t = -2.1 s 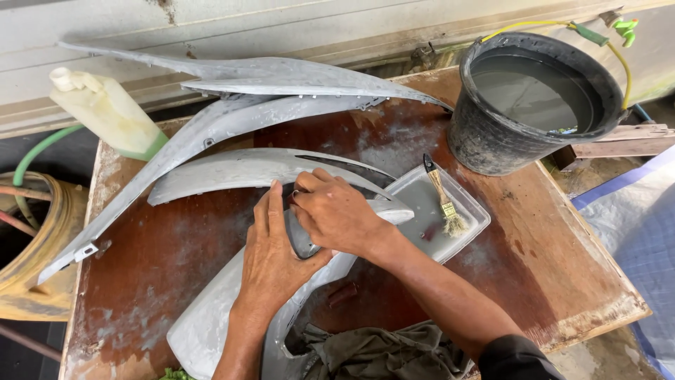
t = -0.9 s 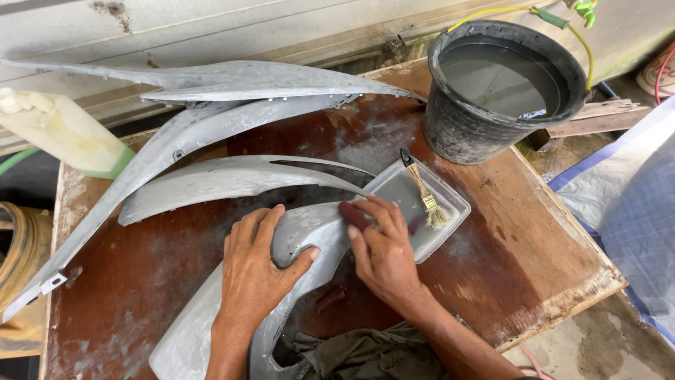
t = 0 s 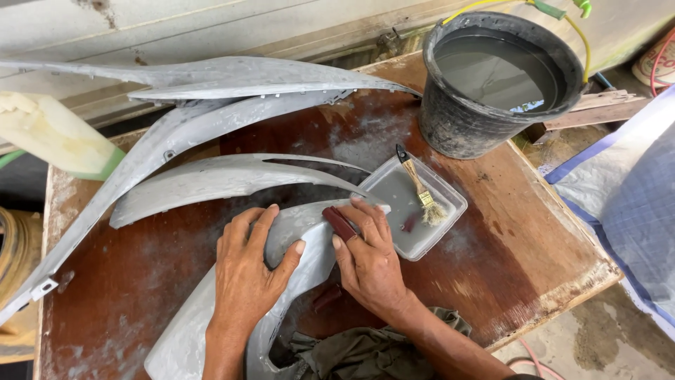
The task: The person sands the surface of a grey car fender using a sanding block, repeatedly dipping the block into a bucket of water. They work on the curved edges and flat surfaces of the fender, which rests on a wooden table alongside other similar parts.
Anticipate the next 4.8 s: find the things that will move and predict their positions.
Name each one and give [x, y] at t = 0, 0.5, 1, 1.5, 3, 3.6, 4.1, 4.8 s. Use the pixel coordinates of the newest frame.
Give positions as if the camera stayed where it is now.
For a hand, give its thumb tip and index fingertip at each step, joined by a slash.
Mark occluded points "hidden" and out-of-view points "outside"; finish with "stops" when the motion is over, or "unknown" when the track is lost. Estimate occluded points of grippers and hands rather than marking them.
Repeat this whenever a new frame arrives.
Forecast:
maroon rolled sanding block: [340, 224] [397, 194] [401, 209] [404, 222] [356, 213] [313, 272] [317, 274] [310, 282]
wide grey fender panel with pointed tip: [245, 280] [247, 277] [246, 282] [246, 282] [247, 285] [249, 294] stops
left hand: [302, 246]/[275, 213] [300, 244]/[279, 212] [398, 249]/[393, 230] [406, 244]/[390, 226] [277, 212]/[280, 218] stops
right hand: [333, 240]/[330, 224] [399, 209]/[399, 211] [393, 223]/[393, 220] [400, 208]/[414, 211] [352, 227]/[347, 220] [310, 288]/[300, 266] [315, 284]/[304, 264] [305, 294]/[296, 275]

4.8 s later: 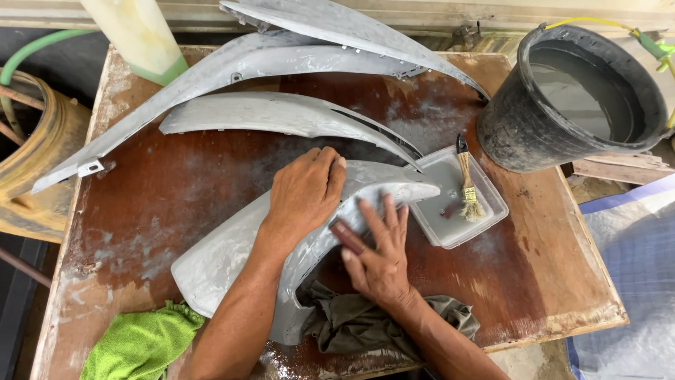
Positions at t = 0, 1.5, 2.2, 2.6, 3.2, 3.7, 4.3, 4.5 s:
maroon rolled sanding block: [348, 237] [355, 230] [350, 238] [354, 239] [348, 247] [346, 248] [360, 232] [370, 220]
wide grey fender panel with pointed tip: [280, 239] [291, 227] [291, 233] stops
right hand: [342, 247]/[334, 227] [354, 240]/[344, 222] [349, 247]/[340, 228] [350, 249]/[340, 229] [344, 256]/[339, 238] [344, 260]/[333, 241] [355, 245]/[347, 225] [364, 232]/[356, 215]

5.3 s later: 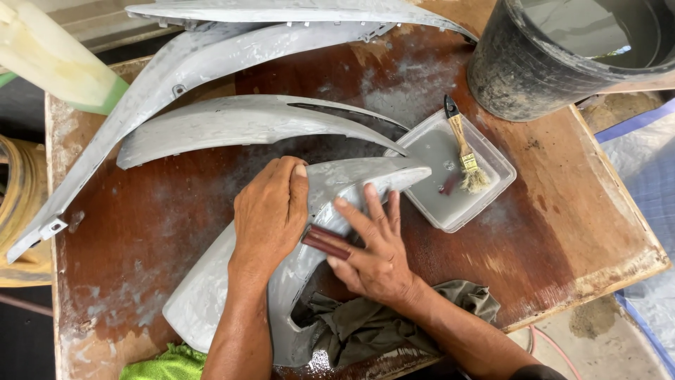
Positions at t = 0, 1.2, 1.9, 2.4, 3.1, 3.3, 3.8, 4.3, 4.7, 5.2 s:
maroon rolled sanding block: [327, 243] [354, 217] [400, 184] [384, 195] [422, 175] [408, 183] [420, 180] [406, 186] [409, 182] [392, 190]
wide grey fender panel with pointed tip: [266, 245] [271, 237] [274, 236] [278, 231] [279, 231] [279, 231] [277, 232] [277, 233] stops
right hand: [328, 256]/[323, 244] [348, 233]/[338, 202] [394, 201]/[390, 170] [377, 209]/[374, 184] [413, 187]/[411, 206] [402, 197]/[404, 212] [411, 192]/[411, 209] [401, 201]/[402, 218] [405, 199]/[402, 210] [388, 204]/[386, 197]

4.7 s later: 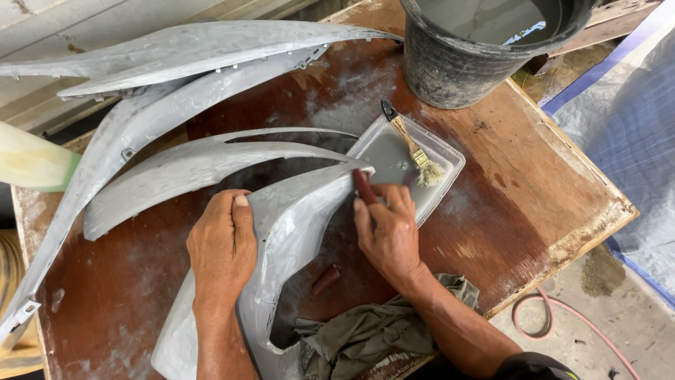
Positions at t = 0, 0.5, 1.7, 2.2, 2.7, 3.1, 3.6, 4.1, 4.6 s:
maroon rolled sanding block: [364, 187] [349, 197] [300, 273] [309, 261] [300, 259] [301, 247] [306, 222] [297, 238] [291, 234]
wide grey fender panel with pointed tip: [234, 264] [233, 266] [216, 294] [214, 299] [214, 302] [213, 304] [209, 307] [204, 311] [200, 311]
left hand: [235, 196]/[251, 201] [235, 196]/[250, 202] [235, 202]/[241, 208] [237, 198]/[241, 213] [236, 200]/[240, 214] [237, 202]/[241, 213] [236, 202]/[237, 218] stops
right hand: [362, 204]/[363, 215] [347, 212]/[346, 205] [302, 283]/[300, 275] [309, 273]/[315, 271] [305, 273]/[296, 259] [305, 260]/[298, 249] [306, 233]/[315, 241] [297, 248]/[305, 252] [292, 250]/[287, 244]

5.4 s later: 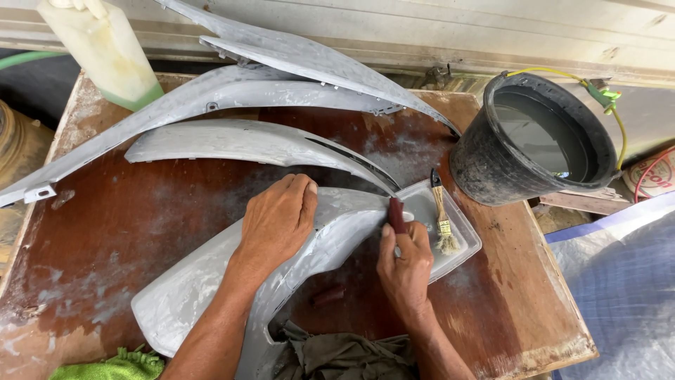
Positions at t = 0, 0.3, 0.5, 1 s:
maroon rolled sanding block: [397, 216] [358, 238] [364, 235] [344, 255]
right hand: [385, 230]/[383, 243] [352, 249]/[355, 254] [356, 247]/[358, 249] [340, 264]/[344, 264]

